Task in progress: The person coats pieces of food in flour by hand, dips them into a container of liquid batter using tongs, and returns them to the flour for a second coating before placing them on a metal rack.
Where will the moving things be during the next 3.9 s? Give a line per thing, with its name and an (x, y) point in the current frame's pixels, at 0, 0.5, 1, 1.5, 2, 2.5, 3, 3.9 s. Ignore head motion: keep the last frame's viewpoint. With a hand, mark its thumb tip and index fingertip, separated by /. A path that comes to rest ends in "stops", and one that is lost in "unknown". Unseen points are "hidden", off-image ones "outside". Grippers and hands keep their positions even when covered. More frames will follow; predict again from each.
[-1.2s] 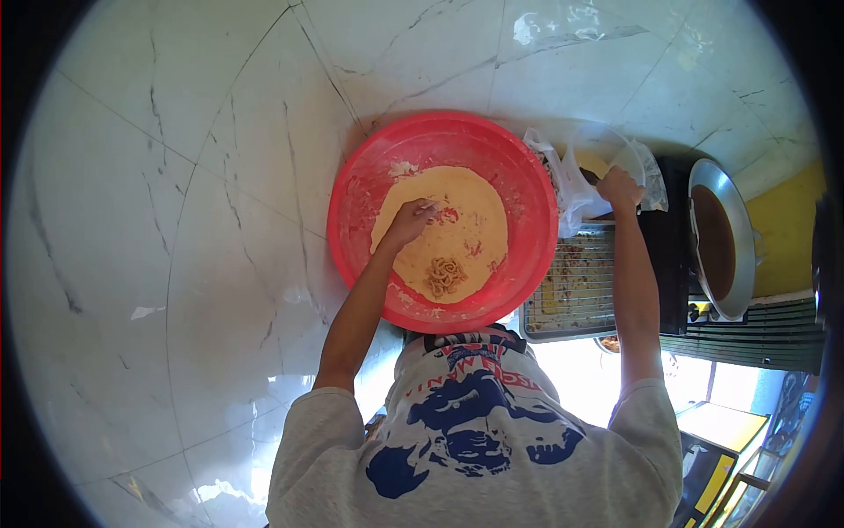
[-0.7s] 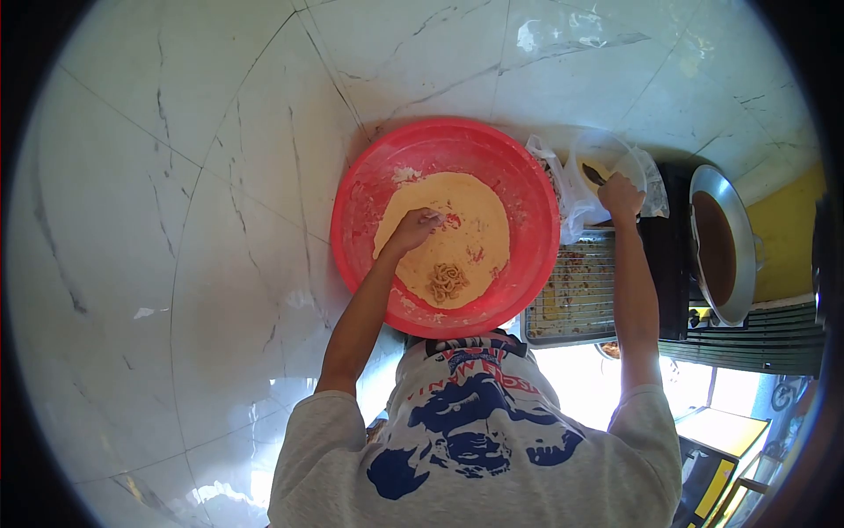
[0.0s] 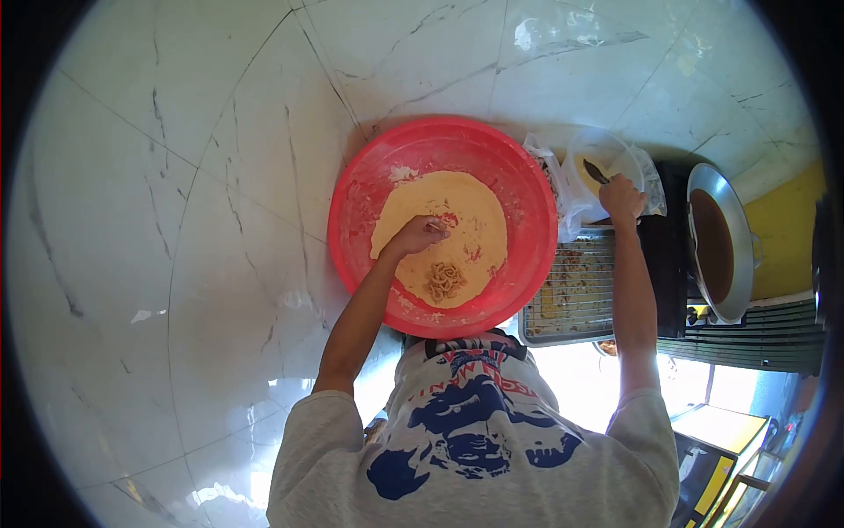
black tongs: (597, 174) (598, 168) (610, 172) (617, 165) (584, 163) (474, 271) (587, 169) (593, 198)
small battered food strip: hidden hidden hidden hidden (556, 149) (445, 273) hidden hidden
left hand: (448, 235)/(444, 231) (427, 237)/(418, 230) (403, 236)/(396, 231) (406, 234)/(399, 228) (410, 237)/(403, 231) (411, 239)/(404, 232) (411, 240)/(404, 234) (461, 286)/(456, 278)
right hand: (610, 188)/(614, 186) (607, 184)/(611, 183) (616, 186)/(626, 181) (622, 180)/(632, 175) (593, 182)/(594, 170) (497, 277)/(497, 268) (583, 191)/(602, 183) (600, 197)/(616, 182)

